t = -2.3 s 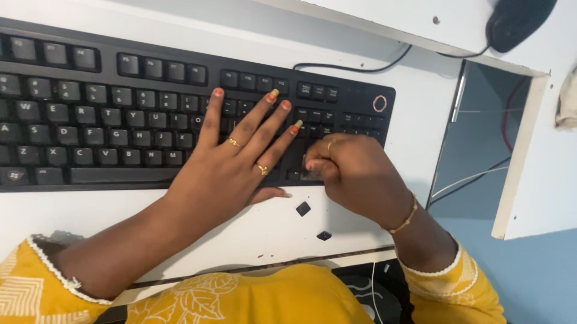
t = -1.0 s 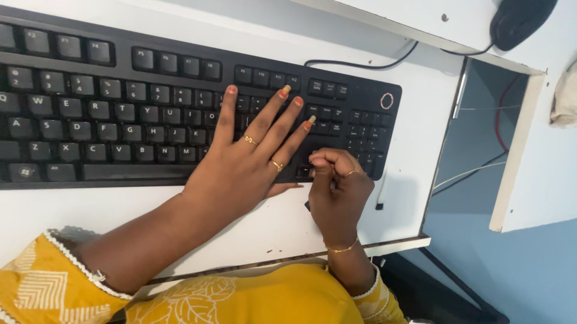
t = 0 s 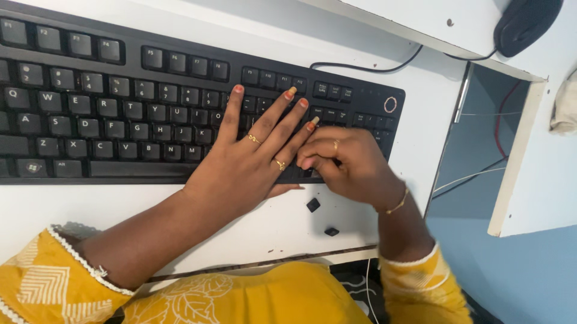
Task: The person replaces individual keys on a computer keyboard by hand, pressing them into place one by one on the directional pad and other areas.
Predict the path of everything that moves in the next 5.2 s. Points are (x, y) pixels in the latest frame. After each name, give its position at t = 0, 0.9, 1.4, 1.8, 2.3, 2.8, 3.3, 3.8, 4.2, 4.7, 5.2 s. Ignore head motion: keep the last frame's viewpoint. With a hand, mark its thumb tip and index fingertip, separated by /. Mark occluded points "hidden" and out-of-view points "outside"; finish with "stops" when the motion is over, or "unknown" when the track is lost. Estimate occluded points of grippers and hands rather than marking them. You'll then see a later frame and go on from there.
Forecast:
black snap hair clip: hidden hidden hidden hidden hidden hidden (331, 165) (317, 172) (320, 183) (323, 198) hidden
left hand: (298, 191)/(309, 120) (293, 191)/(309, 123) (294, 189)/(304, 127) (293, 187)/(304, 125) (294, 184)/(306, 124) (292, 187)/(306, 126) (277, 197)/(310, 189) (270, 194)/(313, 182) (275, 187)/(318, 170) (280, 192)/(312, 169) (277, 192)/(311, 164)
right hand: (308, 153)/(306, 153) (310, 167)/(311, 160) (317, 159)/(317, 157) (319, 163)/(325, 159) (307, 159)/(300, 154) (378, 162)/(371, 159) (338, 170)/(341, 148) (326, 162)/(330, 154) (324, 204)/(326, 194) (302, 175)/(312, 168) (309, 176)/(313, 170)

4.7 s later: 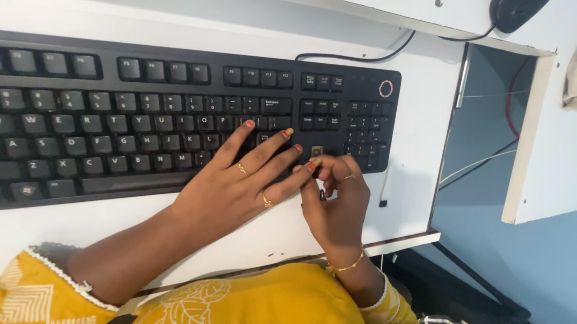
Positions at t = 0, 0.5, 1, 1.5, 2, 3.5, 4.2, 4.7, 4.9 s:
black computer keyboard: (203, 123) (203, 123) (203, 123) (189, 132) (177, 150) (198, 132) stops
black keycap: (340, 183) (340, 183) (340, 183) (340, 183) (340, 183) (340, 183) (344, 194) (342, 198) (334, 188)
black snap hair clip: (322, 193) hidden hidden hidden (323, 215) stops
left hand: (277, 190)/(306, 166) (274, 191)/(305, 160) (273, 188)/(306, 156) (272, 179)/(296, 142) (255, 219)/(296, 120) (291, 227)/(317, 209) (317, 211)/(345, 187) (306, 218)/(337, 192) (296, 194)/(317, 168)
right hand: (299, 171)/(308, 164) (307, 172)/(310, 165) (310, 171)/(314, 164) (283, 164)/(306, 140) (290, 155)/(301, 168) (384, 203)/(390, 205) (349, 201)/(357, 188) (344, 204)/(355, 188) (334, 195)/(344, 179)

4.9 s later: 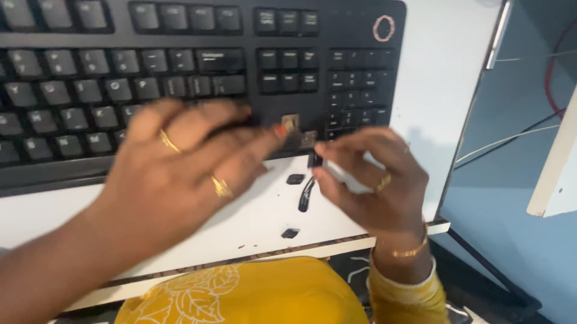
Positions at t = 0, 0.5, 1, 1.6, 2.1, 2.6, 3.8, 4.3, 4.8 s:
black keycap: (315, 160) (287, 116) (279, 118) (285, 122) (313, 124) (319, 133) (309, 136) (301, 138) (302, 138)
left hand: (254, 169)/(278, 134) (226, 156)/(250, 114) (228, 156)/(256, 114) (229, 154)/(253, 116) (234, 158)/(257, 119) (231, 156)/(258, 115) (229, 159)/(256, 114) (229, 160)/(251, 113) (229, 155)/(258, 114)
right hand: (314, 169)/(325, 149) (296, 124)/(290, 109) (288, 119)/(279, 107) (292, 127)/(290, 111) (317, 129)/(325, 109) (325, 144)/(325, 116) (321, 136)/(312, 126) (312, 142)/(305, 126) (313, 148)/(307, 138)

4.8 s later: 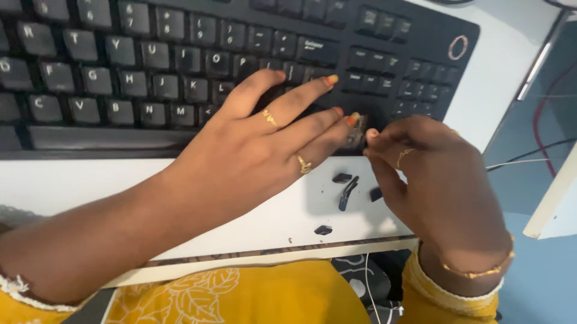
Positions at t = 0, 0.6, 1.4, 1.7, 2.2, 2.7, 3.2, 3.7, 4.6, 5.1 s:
black keycap: (342, 178) (342, 178) (342, 178) (342, 178) (353, 198) (366, 221) (379, 215) hidden hidden (337, 240)
black keycap: (368, 144) (359, 144) (348, 145) (360, 150) (356, 182) (358, 182) (361, 181) stops
left hand: (304, 152)/(346, 117) (314, 176)/(359, 146) (322, 172)/(348, 158) (327, 191)/(367, 169) (338, 197)/(374, 175) (370, 235)/(380, 170) (373, 222)/(378, 199) (341, 229)/(336, 216) (321, 243)/(319, 232) (312, 242)/(309, 231)
right hand: (374, 155)/(371, 145) (370, 150)/(377, 155) (364, 152)/(369, 157) (377, 180)/(386, 162) (369, 202)/(384, 185) (357, 223)/(371, 214) (383, 227)/(386, 200) (364, 250)/(375, 227) (343, 239)/(353, 222) (345, 243)/(346, 235)

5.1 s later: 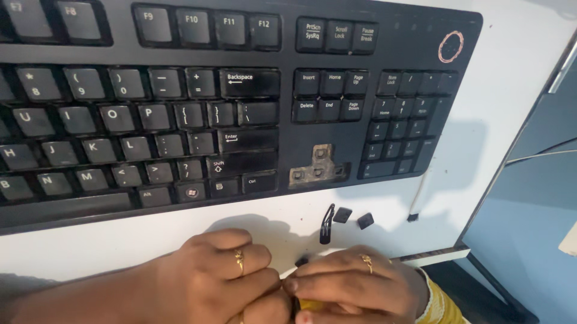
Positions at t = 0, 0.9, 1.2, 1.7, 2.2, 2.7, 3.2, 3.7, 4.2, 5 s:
black keycap: (295, 306) (364, 276) (368, 281) (367, 267) (361, 265) (362, 263) (384, 260) (499, 216) (346, 192) (349, 180)
left hand: (262, 312)/(261, 296) (275, 299)/(287, 284) outside/(269, 300) outside/(273, 304) outside/(275, 306) outside/(277, 301) outside/(290, 306) outside/(289, 302) (292, 319)/(303, 298) (285, 310)/(311, 297)
right hand: (304, 312)/(296, 311) (344, 272)/(381, 272) (353, 293)/(382, 267) (360, 289)/(374, 243) (351, 278)/(369, 238) (352, 276)/(371, 241) (372, 269)/(392, 236) (501, 229)/(500, 213) (348, 192)/(373, 183) (355, 186)/(360, 170)

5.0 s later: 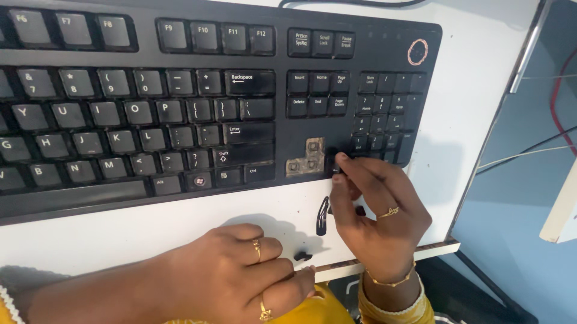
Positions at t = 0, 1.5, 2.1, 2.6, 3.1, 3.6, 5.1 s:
black keycap: (335, 166) (287, 170) (274, 168) (272, 168) (273, 167) (279, 170) (280, 174)
left hand: (282, 287)/(305, 271) (272, 285)/(282, 277) (271, 278)/(253, 281) (268, 275)/(247, 278) (271, 271)/(258, 272) (274, 277)/(282, 271) (237, 229)/(250, 200)
right hand: (342, 172)/(345, 156) (293, 169)/(295, 158) (286, 174)/(286, 166) (281, 178)/(277, 165) (299, 172)/(276, 167) (314, 180)/(292, 168) (266, 190)/(289, 165)

